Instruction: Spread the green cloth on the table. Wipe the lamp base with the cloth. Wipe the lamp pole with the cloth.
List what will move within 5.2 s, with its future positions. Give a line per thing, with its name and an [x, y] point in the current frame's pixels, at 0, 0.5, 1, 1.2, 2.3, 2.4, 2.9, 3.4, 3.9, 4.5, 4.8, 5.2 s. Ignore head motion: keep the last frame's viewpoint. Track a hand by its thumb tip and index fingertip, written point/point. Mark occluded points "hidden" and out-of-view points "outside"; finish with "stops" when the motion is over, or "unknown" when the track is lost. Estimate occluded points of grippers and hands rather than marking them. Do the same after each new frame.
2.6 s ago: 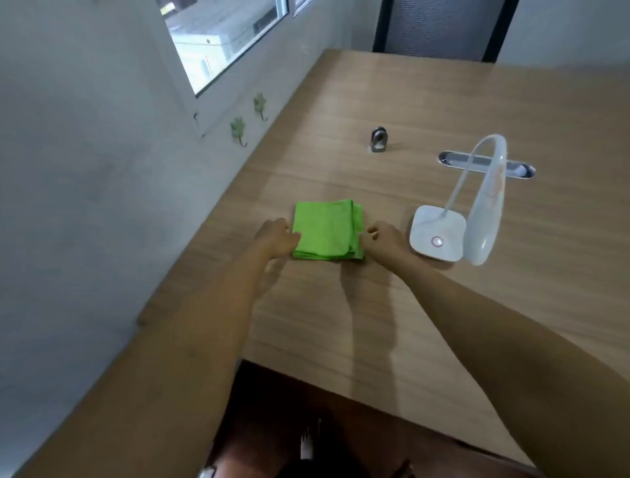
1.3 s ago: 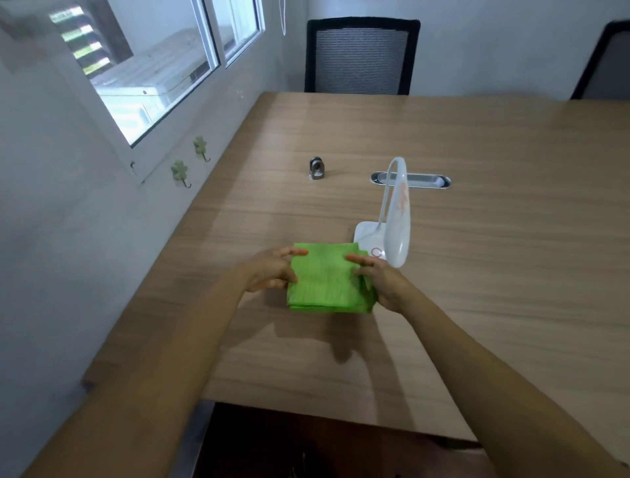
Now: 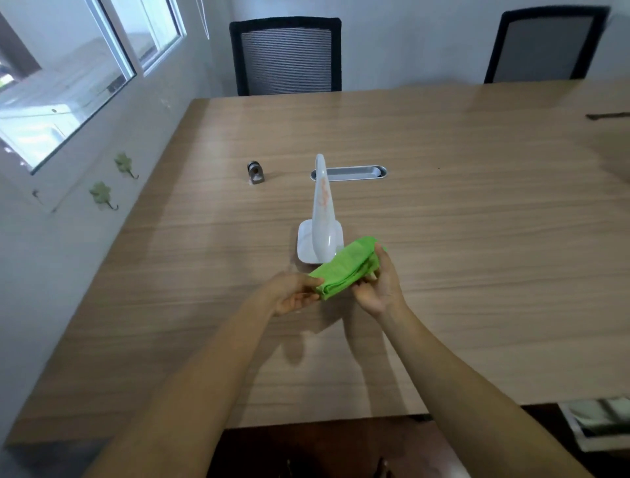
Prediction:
green cloth: [346, 267] [374, 241] [329, 224] [333, 245] [325, 221] [324, 233] [319, 235] [316, 237] [358, 242] [321, 161] [316, 200] [351, 270]
white desk lamp: [322, 217] [320, 220] [315, 226] [316, 226] [333, 227] [334, 227] [332, 228] [329, 228] [327, 225] [325, 220] [328, 236] [326, 219]
left hand: [324, 283]/[323, 284] [311, 260]/[308, 234] [306, 263]/[310, 235] [305, 261]/[308, 234] [310, 262]/[310, 225] [309, 261]/[311, 224] [309, 262]/[311, 224] [308, 262]/[310, 225] [308, 226]/[302, 204] [316, 157]/[330, 160] [329, 156]/[332, 164] [329, 161]/[333, 165]
right hand: [368, 245]/[351, 249] [374, 234]/[374, 222] [339, 239]/[329, 226] [344, 257]/[325, 241] [330, 233]/[332, 227] [335, 247]/[332, 233] [334, 253]/[332, 234] [330, 244]/[331, 232] [385, 247]/[361, 236] [368, 173]/[328, 149] [365, 213]/[327, 197] [352, 289]/[330, 277]

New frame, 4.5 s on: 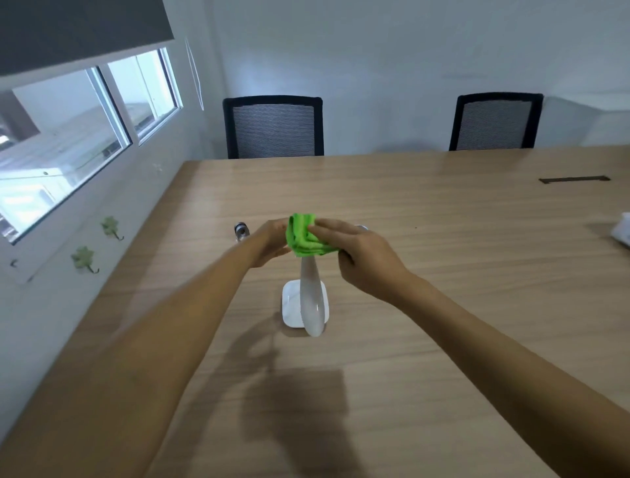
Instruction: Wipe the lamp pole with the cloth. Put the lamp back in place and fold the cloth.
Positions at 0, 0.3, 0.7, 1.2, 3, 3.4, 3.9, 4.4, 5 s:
green cloth: [305, 236] [304, 271] [338, 343] [329, 273] [330, 289] [344, 349] [329, 295] [298, 295] [331, 295]
white desk lamp: [310, 286] [313, 302] [311, 285] [312, 307] [309, 256] [309, 289] [312, 290] stops
left hand: [301, 226]/[314, 228] [313, 226]/[316, 233] [313, 230]/[317, 234] [310, 228]/[316, 233] [314, 230]/[317, 234] [313, 232]/[315, 235] [281, 306]/[280, 280] [288, 317]/[290, 291] [289, 316]/[289, 291]
right hand: [349, 246]/[312, 224] [348, 283]/[312, 268] [338, 363]/[316, 349] [333, 285]/[315, 279] [348, 288]/[314, 286] [349, 363]/[326, 359] [333, 314]/[318, 300] [326, 318]/[314, 297] [341, 297]/[325, 279]

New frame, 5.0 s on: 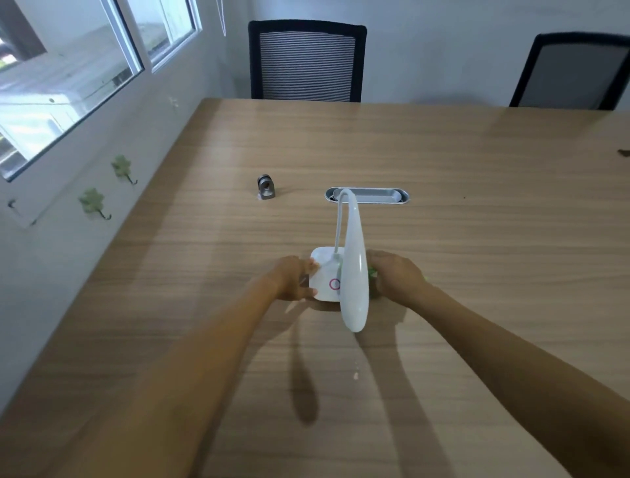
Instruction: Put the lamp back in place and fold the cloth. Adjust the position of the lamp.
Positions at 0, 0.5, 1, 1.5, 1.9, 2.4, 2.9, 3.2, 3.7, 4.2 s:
green cloth: [372, 274] [382, 297] [300, 333] [180, 327] [153, 319] [153, 316] [173, 314] stops
white desk lamp: [350, 264] [347, 264] [349, 262] [349, 262] [349, 262] [349, 262] [349, 262] [350, 263] [349, 243] [349, 241]
left hand: [316, 288]/[316, 259] [315, 290]/[313, 266] [269, 307]/[267, 312] [191, 341]/[187, 343] [162, 335]/[152, 335] [166, 329]/[150, 331] [308, 285]/[301, 248] [329, 296]/[321, 262] [332, 298]/[321, 257] [331, 296]/[320, 255]
right hand: [376, 273]/[359, 251] [385, 302]/[366, 288] [304, 319]/[294, 307] [208, 311]/[199, 312] [197, 291]/[202, 286] [194, 287]/[206, 289] [351, 286]/[336, 290] [392, 244]/[351, 267] [412, 184]/[349, 217] [415, 179]/[351, 209]

